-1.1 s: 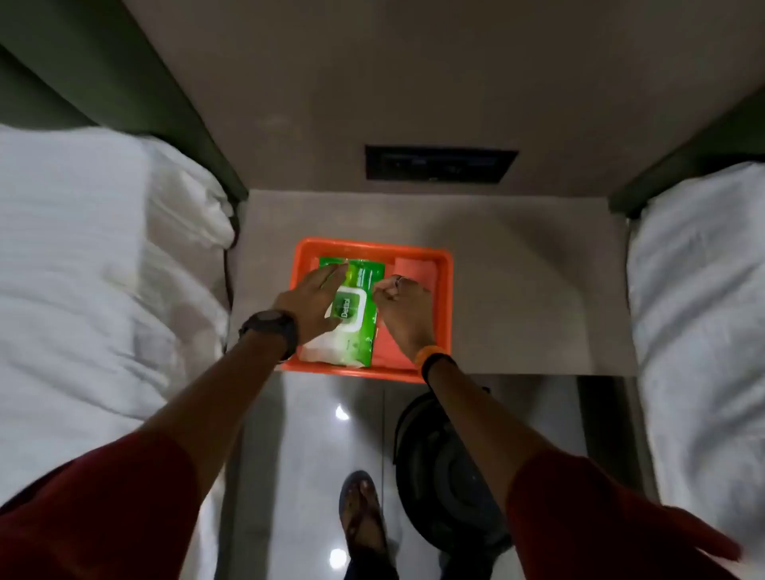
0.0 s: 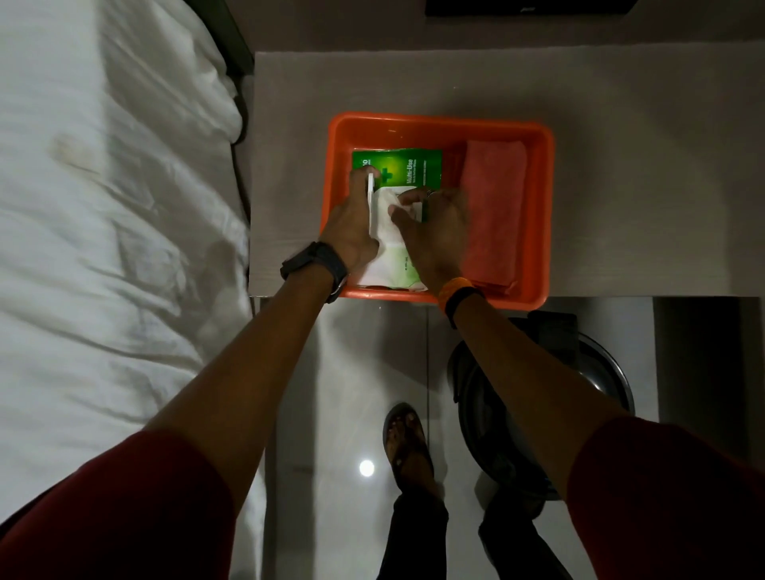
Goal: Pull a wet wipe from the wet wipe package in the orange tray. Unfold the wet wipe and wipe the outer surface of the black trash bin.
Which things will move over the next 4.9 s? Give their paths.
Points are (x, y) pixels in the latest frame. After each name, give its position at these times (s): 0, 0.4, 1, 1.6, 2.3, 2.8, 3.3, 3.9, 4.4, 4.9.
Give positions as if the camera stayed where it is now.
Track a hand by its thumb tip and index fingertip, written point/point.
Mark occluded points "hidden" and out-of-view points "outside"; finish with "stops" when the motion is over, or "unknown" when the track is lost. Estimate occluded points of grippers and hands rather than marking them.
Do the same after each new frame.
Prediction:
white wet wipe: (391, 209) (505, 260) (657, 366) (722, 412) (687, 395) (626, 410) (566, 377) (520, 401) (531, 408) (584, 390)
black pedal trash bin: (538, 407) (538, 407) (538, 407) (538, 407) (538, 407) (515, 414) (479, 396) (488, 390) (495, 401) (505, 387)
left hand: (379, 243)/(375, 171) (405, 261)/(409, 222) (655, 384)/(649, 346) (727, 402)/(717, 396) (675, 389)/(663, 351) (589, 458)/(604, 442) (492, 435)/(511, 420) (492, 400)/(515, 386) (501, 422)/(515, 404) (533, 347)/(551, 330)
right hand: (400, 207)/(410, 204) (517, 257)/(527, 264) (684, 370)/(662, 364) (731, 404)/(726, 416) (696, 403)/(690, 396) (631, 439)/(619, 417) (555, 388)/(562, 374) (503, 439)/(501, 398) (527, 448)/(519, 410) (588, 419)/(576, 387)

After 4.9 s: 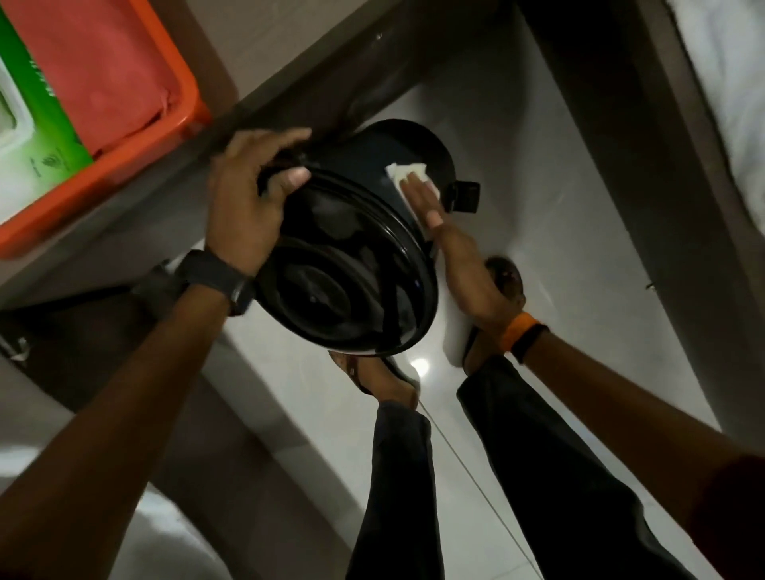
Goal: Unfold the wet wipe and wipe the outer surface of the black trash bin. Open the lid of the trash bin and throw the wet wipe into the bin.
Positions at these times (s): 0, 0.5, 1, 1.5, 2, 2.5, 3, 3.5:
white wet wipe: (411, 185) (426, 193) (413, 238) (444, 261) (454, 251) (482, 277) (507, 301) (477, 211)
black pedal trash bin: (355, 240) (342, 232) (356, 247) (354, 231) (360, 230) (379, 256) (378, 261) (364, 258)
left hand: (296, 174)/(304, 134) (398, 150)/(373, 189) (333, 140)/(322, 173) (308, 117)/(301, 141) (329, 103)/(314, 120) (434, 185)/(412, 200) (505, 299)/(500, 254) (463, 228)/(397, 196)
right hand: (429, 219)/(407, 189) (426, 236)/(409, 203) (410, 304)/(407, 254) (447, 263)/(403, 256) (469, 272)/(418, 252) (446, 297)/(438, 297) (513, 268)/(505, 273) (479, 222)/(473, 229)

